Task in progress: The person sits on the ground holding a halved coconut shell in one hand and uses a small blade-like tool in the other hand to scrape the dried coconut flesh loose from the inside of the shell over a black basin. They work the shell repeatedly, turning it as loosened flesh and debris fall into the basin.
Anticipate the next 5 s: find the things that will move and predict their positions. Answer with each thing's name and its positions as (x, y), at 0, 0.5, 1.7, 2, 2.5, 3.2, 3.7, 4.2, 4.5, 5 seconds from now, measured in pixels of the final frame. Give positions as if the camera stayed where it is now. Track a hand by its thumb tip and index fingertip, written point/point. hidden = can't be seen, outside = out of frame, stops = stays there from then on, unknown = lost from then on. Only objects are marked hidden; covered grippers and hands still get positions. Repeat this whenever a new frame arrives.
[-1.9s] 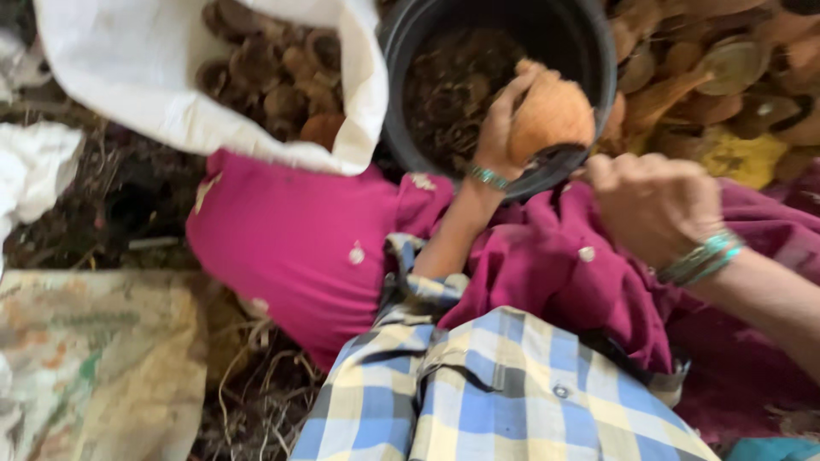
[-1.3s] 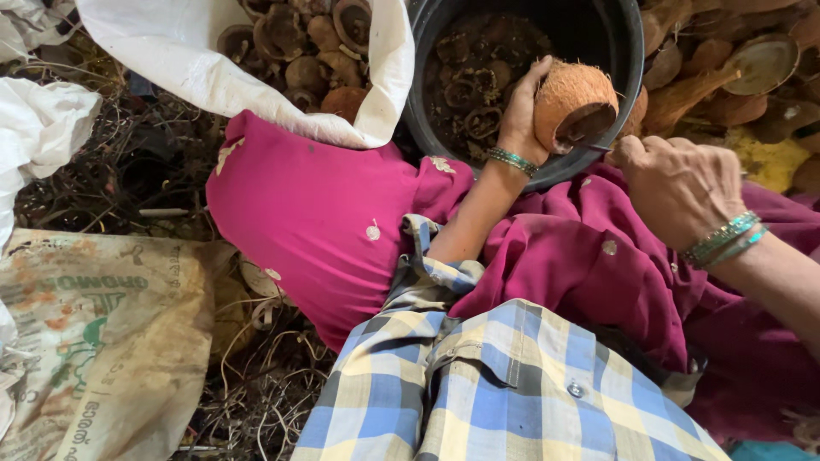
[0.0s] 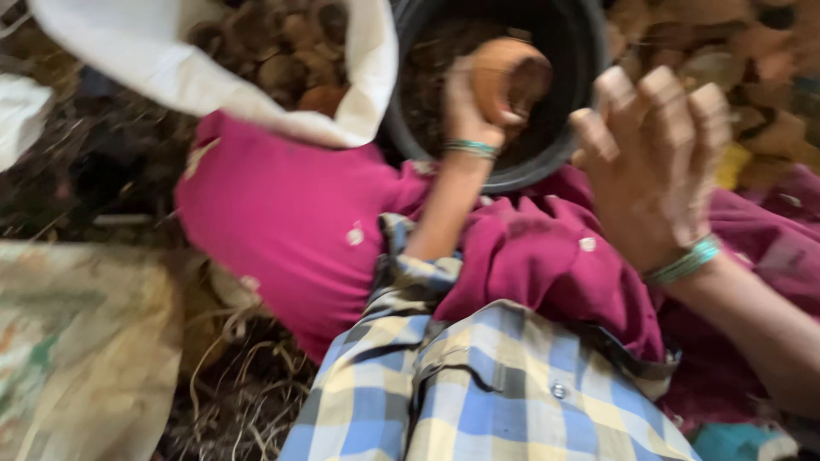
brown halved coconut shell: (510, 81) (481, 81) (453, 106) (456, 106) (459, 101) (466, 73) (440, 87) (454, 106) (460, 110) (464, 113)
thin metal scraping tool: hidden hidden hidden hidden hidden hidden (562, 124) (531, 139) (533, 142) (525, 150)
left hand: (460, 46)/(484, 38) (432, 60)/(455, 48) (426, 76)/(451, 67) (428, 74)/(455, 66) (430, 69)/(457, 60) (432, 39)/(468, 24) (409, 51)/(447, 43) (430, 57)/(467, 66) (444, 68)/(471, 71) (448, 66)/(478, 73)
right hand: (588, 153)/(592, 125) (546, 261)/(545, 255) (447, 166)/(436, 147) (444, 169)/(434, 149) (442, 196)/(433, 182) (497, 205)/(499, 197) (588, 149)/(602, 145) (550, 161)/(550, 155) (551, 163)/(550, 152) (543, 167)/(547, 166)

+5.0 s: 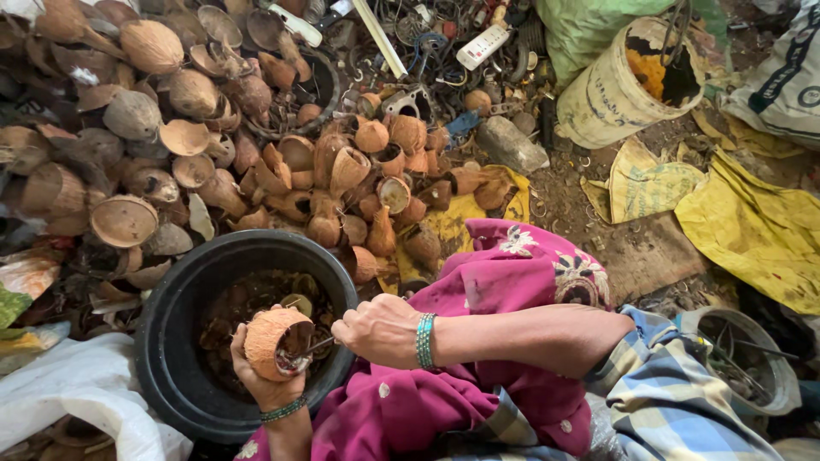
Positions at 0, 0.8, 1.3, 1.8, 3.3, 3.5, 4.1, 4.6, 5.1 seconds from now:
brown halved coconut shell: (279, 343) (282, 341) (289, 332) (297, 331) (308, 338) (315, 343) (311, 326) (324, 340) (319, 329)
thin metal scraping tool: (331, 339) (327, 328) (340, 311) (358, 329) (357, 349) (361, 353) (346, 346) (343, 343) (340, 341)
left hand: (237, 329)/(264, 312) (240, 328)/(264, 312) (248, 328)/(267, 307) (251, 325)/(269, 306) (269, 326)/(291, 309) (280, 329)/(301, 312) (272, 317)/(290, 299) (293, 324)/(314, 309) (279, 322)/(300, 303)
right hand: (353, 337)/(355, 333) (345, 325)/(347, 320) (360, 312)/(375, 307) (371, 333)/(399, 316) (369, 351)/(393, 334) (370, 357)/(396, 337) (358, 340)/(374, 333) (380, 345)/(390, 339) (367, 333)/(377, 333)

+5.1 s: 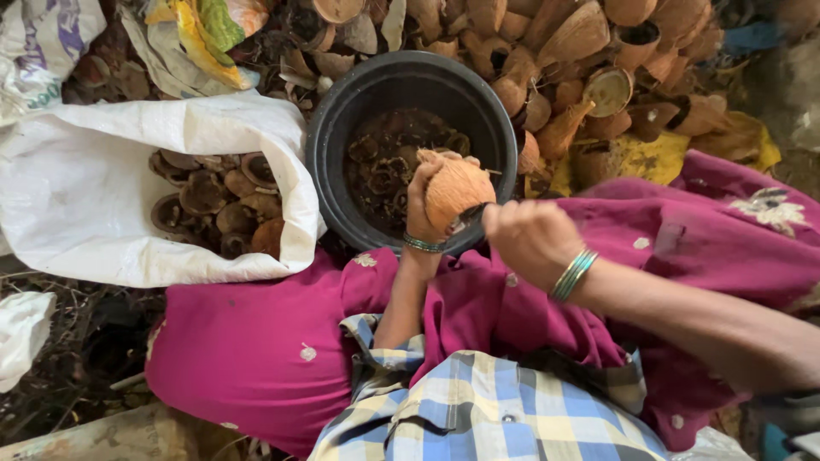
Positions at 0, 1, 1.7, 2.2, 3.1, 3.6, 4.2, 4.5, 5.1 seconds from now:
brown halved coconut shell: (459, 195) (454, 193) (440, 195) (450, 196) (427, 164) (413, 172) (438, 199) (438, 196) (452, 159)
thin metal scraping tool: (474, 216) (471, 220) (484, 232) (467, 234) (511, 197) (512, 192) (482, 240) (482, 237) (511, 185)
left hand: (429, 167)/(453, 160) (429, 162)/(451, 157) (413, 166)/(439, 164) (420, 166)/(449, 162) (426, 145)/(416, 133) (380, 141)/(401, 135) (410, 160)/(432, 160) (411, 155)/(432, 155) (411, 153)/(433, 141)
right hand: (504, 223)/(513, 228) (500, 230)/(509, 236) (502, 244)/(511, 233) (498, 239)/(511, 242) (542, 212)/(546, 205) (553, 202)/(549, 196) (494, 248)/(534, 247) (491, 245)/(528, 243) (532, 191)/(558, 196)

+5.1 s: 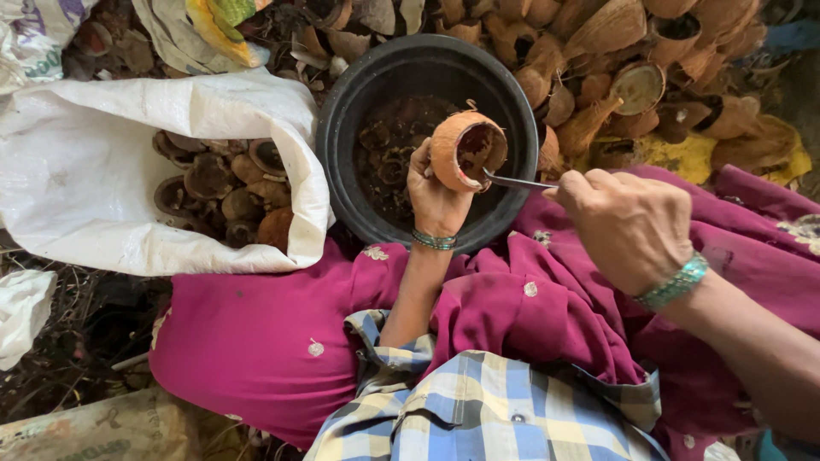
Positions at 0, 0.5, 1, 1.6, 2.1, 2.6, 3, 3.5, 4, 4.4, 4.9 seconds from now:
brown halved coconut shell: (468, 151) (463, 177) (458, 189) (466, 196) (461, 185) (466, 191) (466, 187) (462, 176) (460, 184) (465, 191) (473, 184)
thin metal scraping tool: (530, 184) (511, 224) (502, 235) (505, 233) (499, 224) (505, 229) (502, 223) (515, 194) (506, 225) (501, 229) (503, 211)
left hand: (425, 143)/(449, 132) (429, 150)/(455, 135) (430, 134)/(455, 144) (456, 141)/(476, 154) (443, 148)/(473, 148) (455, 142)/(476, 153) (451, 145)/(485, 153) (438, 136)/(473, 137) (441, 138)/(463, 145) (452, 141)/(472, 152) (446, 140)/(471, 145)
right hand: (552, 193)/(579, 199) (560, 235)/(542, 214) (554, 244)/(533, 221) (546, 234)/(534, 220) (536, 233)/(528, 218) (543, 228)/(535, 217) (528, 228)/(528, 222) (542, 205)/(535, 203) (544, 233)/(534, 224) (536, 233)/(529, 223) (524, 220)/(531, 218)

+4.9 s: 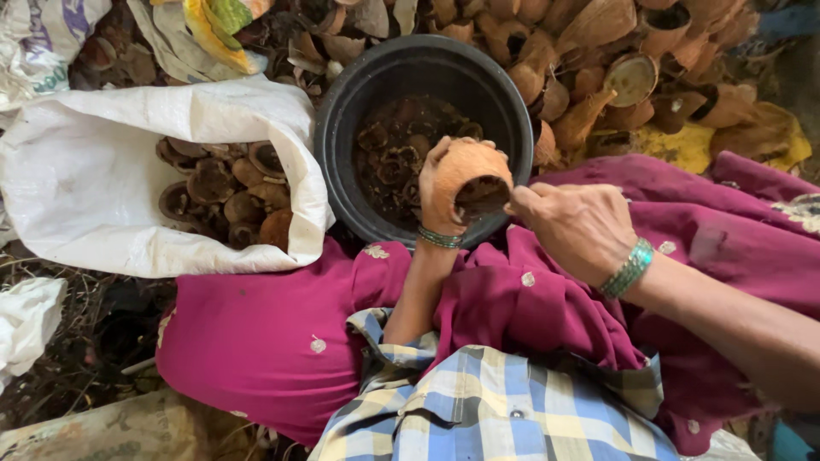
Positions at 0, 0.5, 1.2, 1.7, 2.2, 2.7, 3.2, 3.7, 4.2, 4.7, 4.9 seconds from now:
brown halved coconut shell: (470, 181) (455, 176) (432, 163) (438, 162) (428, 171) (430, 170) (432, 171) (438, 172) (432, 170) (441, 177) (446, 182)
thin metal scraping tool: (500, 205) (497, 220) (482, 207) (491, 208) (488, 218) (496, 202) (493, 214) (493, 216) (490, 209) (492, 219) (492, 221)
left hand: (443, 138)/(467, 142) (427, 138)/(448, 138) (392, 144)/(429, 125) (388, 134)/(414, 107) (379, 139)/(403, 133) (377, 138)/(401, 133) (378, 137)/(402, 133) (382, 139)/(409, 135) (378, 135)/(405, 131) (386, 134)/(416, 134) (392, 135)/(424, 139)
right hand: (520, 213)/(528, 211) (524, 230)/(529, 222) (500, 214)/(519, 216) (509, 222)/(524, 218) (512, 229)/(520, 226) (513, 211)/(535, 215) (510, 223)/(524, 221) (509, 227)/(525, 223) (509, 218)/(527, 220) (511, 227)/(524, 224) (508, 231)/(524, 228)

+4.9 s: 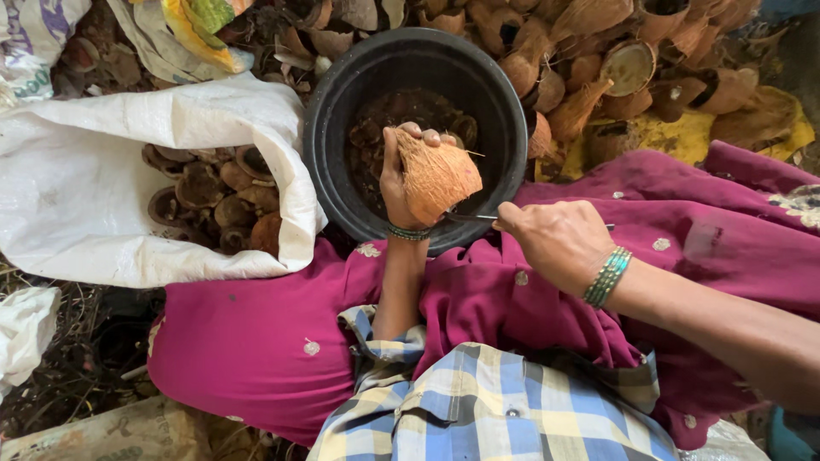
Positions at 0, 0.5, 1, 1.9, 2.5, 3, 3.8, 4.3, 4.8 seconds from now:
brown halved coconut shell: (439, 179) (428, 164) (432, 170) (427, 168) (439, 181) (445, 185) (435, 178) (446, 185) (438, 178)
thin metal scraping tool: (487, 218) (472, 209) (485, 213) (487, 195) (487, 221) (481, 225) (489, 218) (479, 224) (491, 205)
left hand: (383, 133)/(415, 136) (367, 129)/(399, 125) (377, 126)/(406, 128) (377, 128)/(406, 126) (389, 129)/(419, 138) (395, 133)/(427, 141) (386, 127)/(414, 135) (409, 132)/(437, 141) (391, 126)/(419, 132)
right hand: (504, 228)/(519, 224) (500, 216)/(507, 212) (502, 222)/(523, 221) (509, 204)/(521, 206) (504, 232)/(521, 228) (513, 231)/(519, 232) (503, 227)/(520, 223) (514, 236)/(516, 227) (514, 217)/(523, 212)

